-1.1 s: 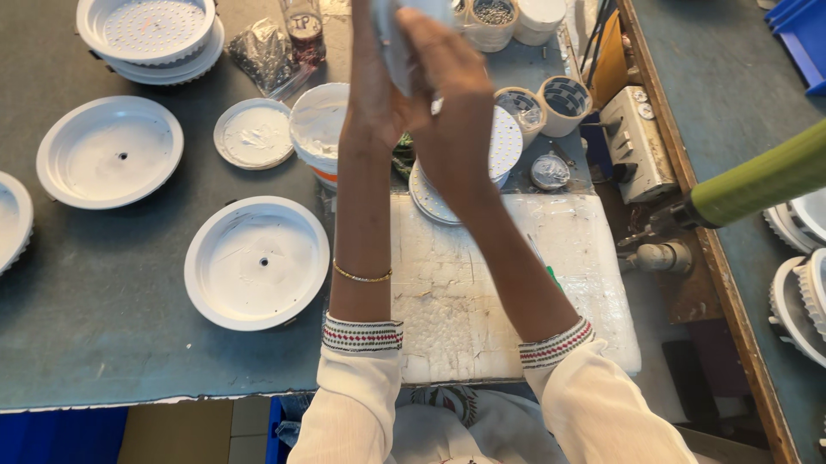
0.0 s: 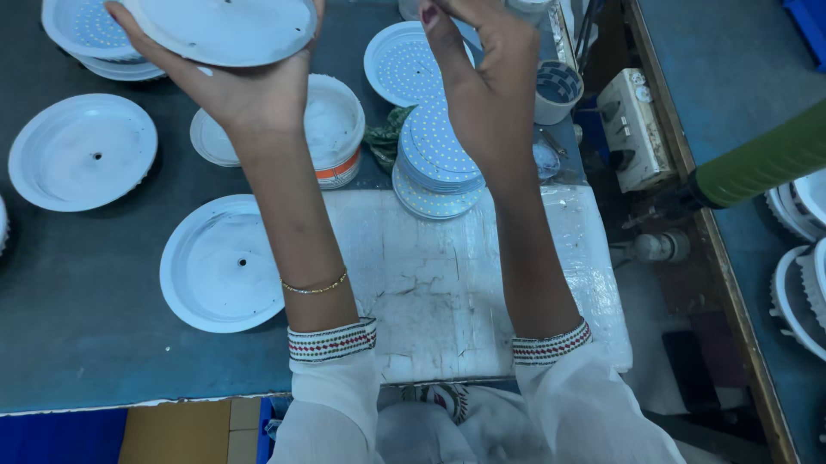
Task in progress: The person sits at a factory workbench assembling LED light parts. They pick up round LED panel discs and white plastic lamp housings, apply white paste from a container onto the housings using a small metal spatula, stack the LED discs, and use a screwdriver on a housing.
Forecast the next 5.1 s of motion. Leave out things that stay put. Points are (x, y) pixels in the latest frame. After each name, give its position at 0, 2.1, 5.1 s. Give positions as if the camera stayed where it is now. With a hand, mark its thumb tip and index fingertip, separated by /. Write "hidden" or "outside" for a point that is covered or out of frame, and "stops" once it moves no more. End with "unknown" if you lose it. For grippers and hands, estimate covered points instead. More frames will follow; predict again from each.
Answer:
small metal spatula: hidden (351, 64) (385, 83)
left hand: (129, 33)/outside (244, 8)/outside (297, 37)/(353, 32)
right hand: (428, 10)/outside (359, 45)/(350, 34) (391, 46)/(397, 18)

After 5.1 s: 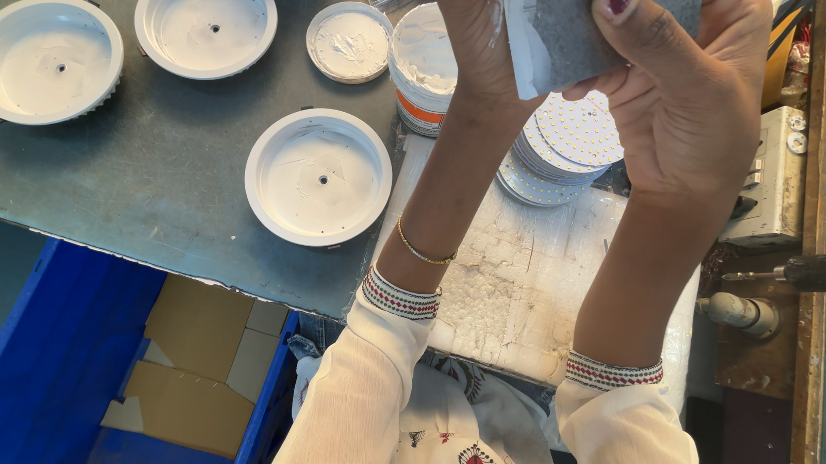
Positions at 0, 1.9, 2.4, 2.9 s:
left hand: outside (343, 186)/(293, 106) (270, 194)/(266, 172) outside

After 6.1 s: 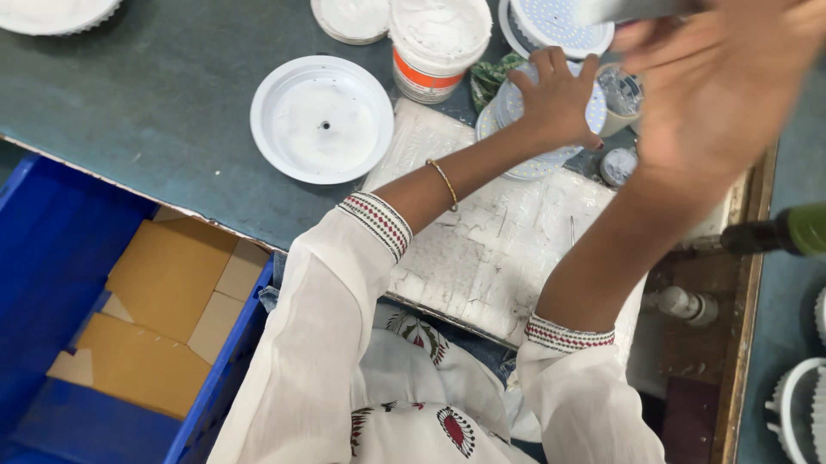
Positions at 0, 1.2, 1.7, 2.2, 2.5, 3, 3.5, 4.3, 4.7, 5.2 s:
small metal spatula: (626, 8) (370, 146) stops
green-handled screwdriver: (566, 261) (566, 261) (566, 261) (520, 291) (513, 291) (546, 284) (599, 307) (633, 326) (573, 303) (480, 296)
round LED panel disc: (555, 103) (215, 167) (454, 199) (465, 193) (475, 208) (487, 209) (551, 254) (558, 258) stops
round LED panel disc: hidden (540, 103) (540, 103) (540, 103) (540, 103) (540, 103) (540, 103) (540, 149) (534, 214) (470, 212)
left hand: (593, 147)/(588, 65) (233, 192)/(250, 176) (437, 213)/(436, 187) (455, 208)/(452, 187) (463, 230)/(462, 213) (471, 220)/(471, 196) (528, 210)/(511, 170) (509, 181)/(538, 157) (491, 222)/(514, 228) (418, 240)/(471, 166)
right hand: outside (368, 144)/(379, 149) (544, 257)/(574, 240) (506, 286)/(513, 262) (498, 285)/(502, 256) (538, 272)/(534, 263) (579, 292)/(571, 309) (613, 301)/(600, 320) (589, 274)/(570, 263) (485, 274)/(471, 276)

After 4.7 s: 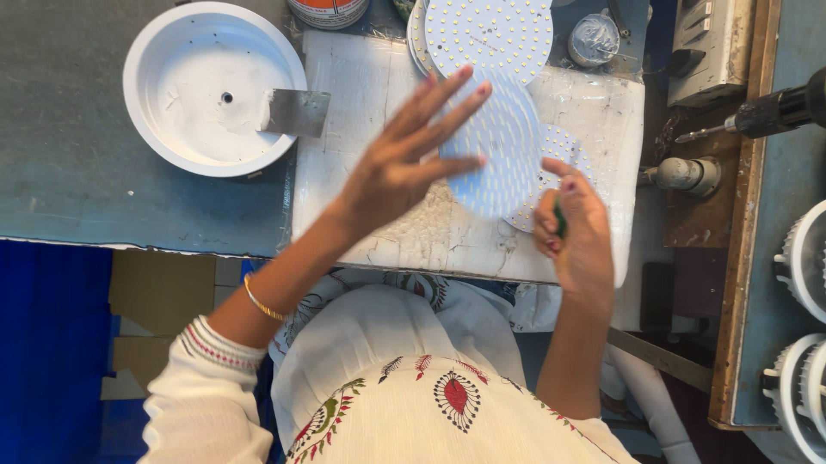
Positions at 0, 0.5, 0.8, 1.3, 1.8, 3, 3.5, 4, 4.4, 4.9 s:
green-handled screwdriver: (560, 215) (463, 235) (503, 210) (491, 207) (499, 201) (547, 217) (545, 211) (530, 196) (524, 196) (519, 217)
round LED panel disc: (490, 142) (415, 164) (403, 153) (427, 174) (433, 181) (444, 236) (434, 233) (422, 228) (419, 228) (412, 251)
left hand: (450, 157)/(476, 158) (367, 212)/(412, 97) (346, 138)/(416, 84) (389, 161)/(469, 131) (407, 183)/(475, 142) (441, 256)/(489, 218) (439, 209)/(486, 216) (422, 196)/(466, 211) (423, 196)/(464, 210) (418, 246)/(464, 249)
right hand: (571, 183)/(549, 173) (461, 212)/(447, 217) (488, 203)/(488, 174) (474, 218)/(472, 178) (480, 204)/(483, 168) (502, 228)/(490, 211) (492, 213)/(493, 198) (476, 204)/(479, 190) (469, 201)/(474, 199) (484, 245)/(478, 237)

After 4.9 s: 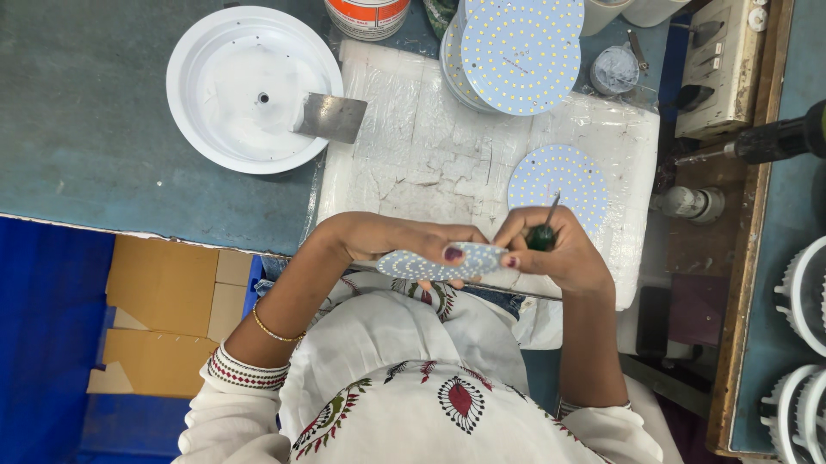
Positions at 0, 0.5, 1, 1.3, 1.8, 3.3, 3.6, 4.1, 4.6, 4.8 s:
green-handled screwdriver: (542, 235) (540, 257) (517, 251) (500, 252) (512, 248) (628, 241) (645, 226) (505, 240) (494, 229) (488, 228)
round LED panel disc: (443, 262) (448, 282) (444, 282) (428, 281) (424, 271) (562, 201) stops
round LED panel disc: (520, 59) (520, 59) (520, 59) (520, 59) (520, 59) (520, 59) (526, 64) (460, 149) (461, 140) (475, 150)
left hand: (454, 257)/(490, 263) (451, 294)/(489, 283) (433, 280)/(470, 266) (403, 264)/(442, 248) (390, 243)/(426, 236) (480, 123)/(481, 138) (507, 83)/(506, 114) (438, 187)/(445, 187) (439, 189)/(443, 191) (444, 195)/(445, 198)
right hand: (509, 260)/(502, 252) (507, 293)/(498, 284) (489, 287)/(481, 277) (471, 282)/(460, 273) (486, 277)/(471, 270) (610, 213)/(606, 213) (618, 211)/(626, 206) (485, 246)/(481, 209) (475, 231)/(471, 199) (475, 229)/(470, 201)

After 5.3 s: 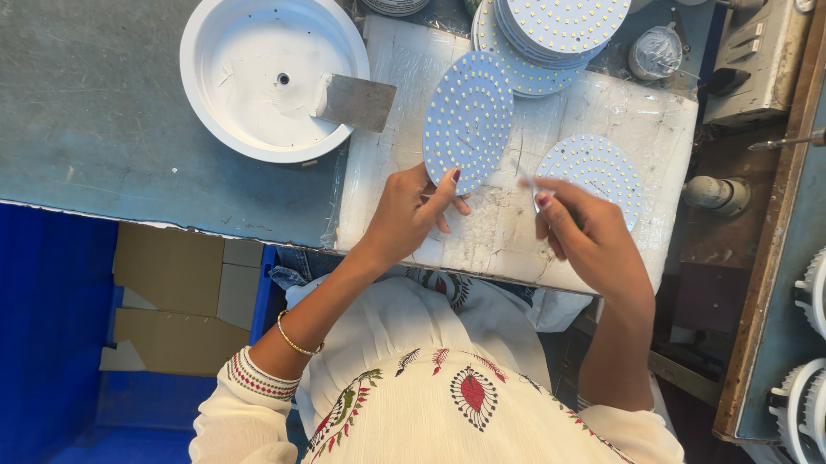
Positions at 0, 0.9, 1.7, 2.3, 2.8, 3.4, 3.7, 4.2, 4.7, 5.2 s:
green-handled screwdriver: (539, 206) (537, 146) (613, 103) (644, 209) (690, 216) (665, 230) (651, 237) (693, 228) (677, 235) (696, 217)
round LED panel disc: (469, 124) (475, 151) (494, 175) (566, 236) (618, 202) (607, 195) hidden hidden hidden hidden
round LED panel disc: (568, 8) (568, 8) (568, 8) (568, 8) (568, 8) (568, 60) (596, 181) (606, 199) hidden hidden
round LED panel disc: hidden hidden hidden hidden hidden hidden (563, 55) (548, 48) (627, 182) (604, 199)
left hand: (459, 175)/(468, 179) (454, 171)/(454, 193) (464, 193)/(460, 216) (539, 230)/(520, 250) (585, 101)/(575, 53) (557, 93)/(586, 75) (542, 209)/(600, 198) (514, 79)/(502, 71) (592, 182)/(586, 173) (554, 54)/(570, 18)
right hand: (539, 202)/(521, 187) (518, 150)/(511, 113) (571, 130)/(578, 100) (629, 211)/(620, 214) (686, 201)/(664, 219) (698, 203)/(662, 212) (652, 203)/(649, 183) (667, 206)/(675, 195) (697, 206)/(685, 197) (674, 212)/(675, 198)

